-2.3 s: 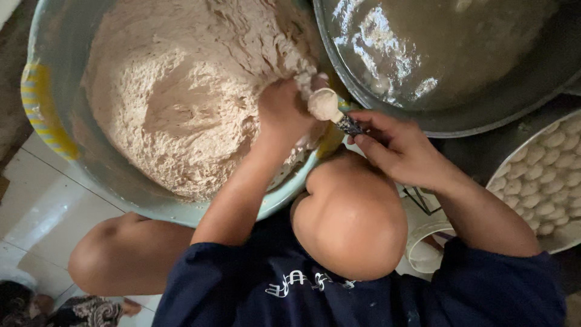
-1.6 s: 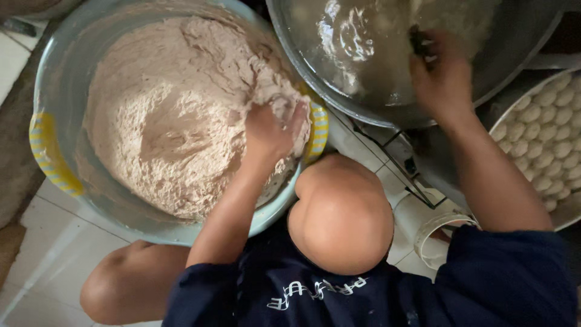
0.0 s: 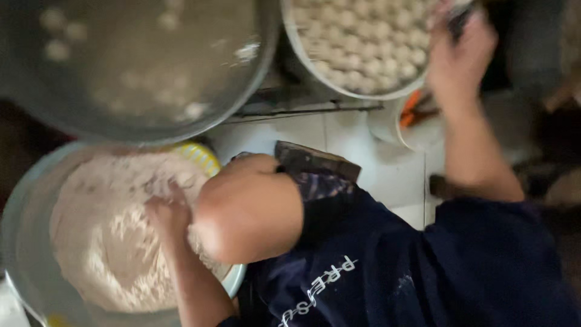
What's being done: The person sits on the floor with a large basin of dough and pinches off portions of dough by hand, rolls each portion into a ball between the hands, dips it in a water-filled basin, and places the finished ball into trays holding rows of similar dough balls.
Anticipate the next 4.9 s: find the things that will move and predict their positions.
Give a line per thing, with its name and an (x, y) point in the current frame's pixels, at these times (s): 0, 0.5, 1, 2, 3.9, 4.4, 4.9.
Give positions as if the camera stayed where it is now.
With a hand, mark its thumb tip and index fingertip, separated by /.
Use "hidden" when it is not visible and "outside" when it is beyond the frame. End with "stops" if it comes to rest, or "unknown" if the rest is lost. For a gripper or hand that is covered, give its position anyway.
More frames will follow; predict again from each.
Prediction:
small white scoop with dark handle: (459, 16) hidden hidden outside hidden hidden hidden
handful of pale dough: (163, 188) hidden hidden hidden (130, 290) (140, 225) hidden
left hand: (174, 173)/(167, 195) (176, 181)/(162, 207) (177, 186)/(163, 209) (175, 187)/(160, 200) (117, 271)/(95, 282) (113, 205)/(139, 197) (58, 319)/(70, 319)

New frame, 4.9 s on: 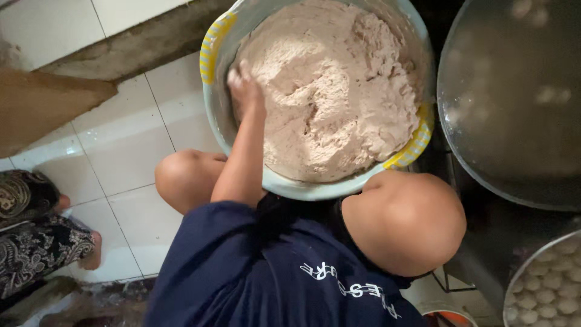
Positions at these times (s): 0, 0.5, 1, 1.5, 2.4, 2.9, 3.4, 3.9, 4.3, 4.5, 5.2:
small white scoop with dark handle: hidden hidden (523, 150) (525, 136) (518, 162) (446, 158) (442, 158) (452, 157) (429, 161) (455, 161) (428, 160)
handful of pale dough: hidden hidden hidden (402, 117) (379, 101) (399, 136) (397, 131) (395, 137) (401, 131) (392, 126) (402, 144)
left hand: (242, 41)/(230, 44) (395, 69)/(373, 56) (422, 9)/(386, 21) (426, 127)/(406, 129) (397, 111)/(371, 96) (422, 140)/(410, 134) (409, 151)/(402, 131) (417, 143)/(406, 136) (409, 154)/(403, 138) (417, 150)/(403, 133) (412, 150)/(411, 140)
right hand: (569, 218)/(574, 214) (566, 183)/(570, 183) (519, 150)/(529, 139) (510, 159)/(526, 140) (525, 183)/(530, 164) (461, 185)/(452, 167) (451, 186)/(451, 163) (466, 185)/(469, 164) (442, 186)/(437, 163) (462, 189)/(463, 169) (436, 185)/(438, 161)

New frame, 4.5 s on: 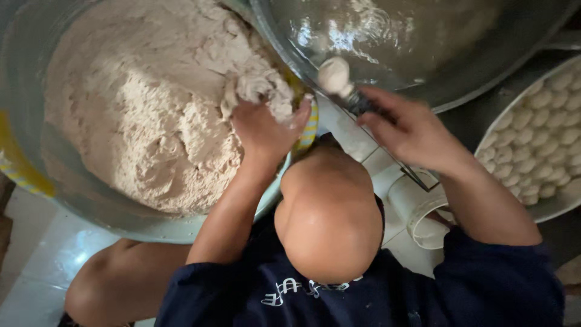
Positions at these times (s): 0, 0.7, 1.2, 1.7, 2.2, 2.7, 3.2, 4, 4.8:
small white scoop with dark handle: (348, 92) (317, 114) (336, 37) (396, 10) (324, 92) (308, 111) (380, 49) (348, 83) (316, 109)
handful of pale dough: (266, 93) (290, 104) (236, 81) (248, 61) (273, 99) (269, 81) (264, 95) (259, 87) (290, 99)
left hand: (307, 101)/(283, 92) (303, 104)/(295, 95) (265, 86)/(219, 83) (287, 68)/(269, 65) (295, 91)/(284, 93) (292, 108)/(279, 95) (283, 85)/(273, 82) (298, 97)/(277, 85) (303, 104)/(297, 98)
right hand: (368, 120)/(361, 94) (339, 137)/(328, 108) (345, 65)/(339, 29) (406, 33)/(412, 2) (352, 116)/(342, 95) (337, 131)/(322, 114) (396, 71)/(398, 48) (366, 112)/(362, 86) (340, 134)/(331, 105)

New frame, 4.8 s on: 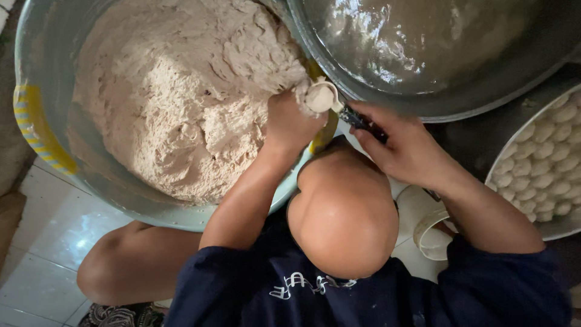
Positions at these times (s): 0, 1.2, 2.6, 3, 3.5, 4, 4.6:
small white scoop with dark handle: (339, 107) (431, 39) (339, 111) (389, 81) (347, 103) (384, 67) (415, 52)
handful of pale dough: (311, 97) (295, 89) (314, 100) (296, 91) (308, 105) (252, 45) (295, 89)
left hand: (324, 103)/(319, 96) (318, 84)/(308, 77) (326, 101)/(318, 97) (330, 97)/(315, 86) (328, 100)/(317, 98) (290, 45)/(246, 30) (317, 83)/(309, 84)
right hand: (361, 134)/(354, 104) (432, 73)/(439, 52) (359, 135)/(350, 106) (402, 112)/(402, 81) (367, 133)/(359, 99) (392, 97)/(389, 67) (418, 85)/(425, 65)

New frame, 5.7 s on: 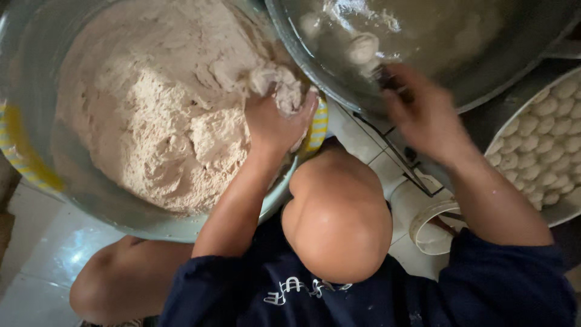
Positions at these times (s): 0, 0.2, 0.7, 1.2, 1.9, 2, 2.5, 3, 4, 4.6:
small white scoop with dark handle: (374, 67) (404, 51) (325, 115) (398, 70) (327, 117) (333, 108) (397, 15) (339, 98) (339, 97) (369, 61)
handful of pale dough: (279, 86) (281, 93) (292, 93) (285, 91) (289, 90) (277, 96) (278, 85) (288, 103) (292, 103) (280, 91)
left hand: (313, 92)/(294, 80) (302, 86)/(290, 80) (314, 110)/(308, 100) (313, 93)/(300, 83) (310, 117)/(294, 99) (317, 119)/(299, 100) (306, 92)/(290, 88) (311, 97)/(298, 94) (315, 97)/(301, 97) (321, 99)/(298, 81)
right hand: (388, 95)/(387, 70) (408, 80)/(413, 54) (347, 138)/(339, 112) (408, 92)/(407, 62) (346, 137)/(334, 114) (354, 131)/(342, 110) (396, 34)/(408, 5) (368, 120)/(359, 102) (366, 121)/(357, 100) (384, 87)/(380, 61)

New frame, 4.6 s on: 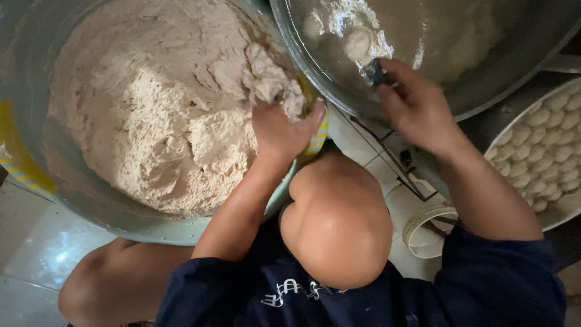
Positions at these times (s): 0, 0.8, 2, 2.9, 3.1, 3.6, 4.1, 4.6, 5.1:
small white scoop with dark handle: (369, 64) (324, 116) (332, 83) (372, 30) (326, 93) (343, 80) (341, 92) (333, 103) (354, 86)
handful of pale dough: (280, 91) (295, 97) (282, 92) (280, 88) (283, 98) (272, 82) (284, 103) (282, 93) (287, 105)
left hand: (320, 100)/(297, 81) (314, 108)/(308, 100) (304, 84)/(287, 79) (303, 83)/(289, 78) (307, 95)/(291, 84) (309, 92)/(287, 81) (307, 92)/(294, 84) (311, 108)/(298, 98) (309, 97)/(297, 87)
right hand: (383, 91)/(379, 64) (347, 137)/(335, 114) (360, 109)/(352, 92) (386, 61)/(380, 32) (354, 121)/(346, 92) (365, 111)/(363, 81) (366, 123)/(358, 92) (355, 132)/(345, 100) (371, 114)/(364, 91)

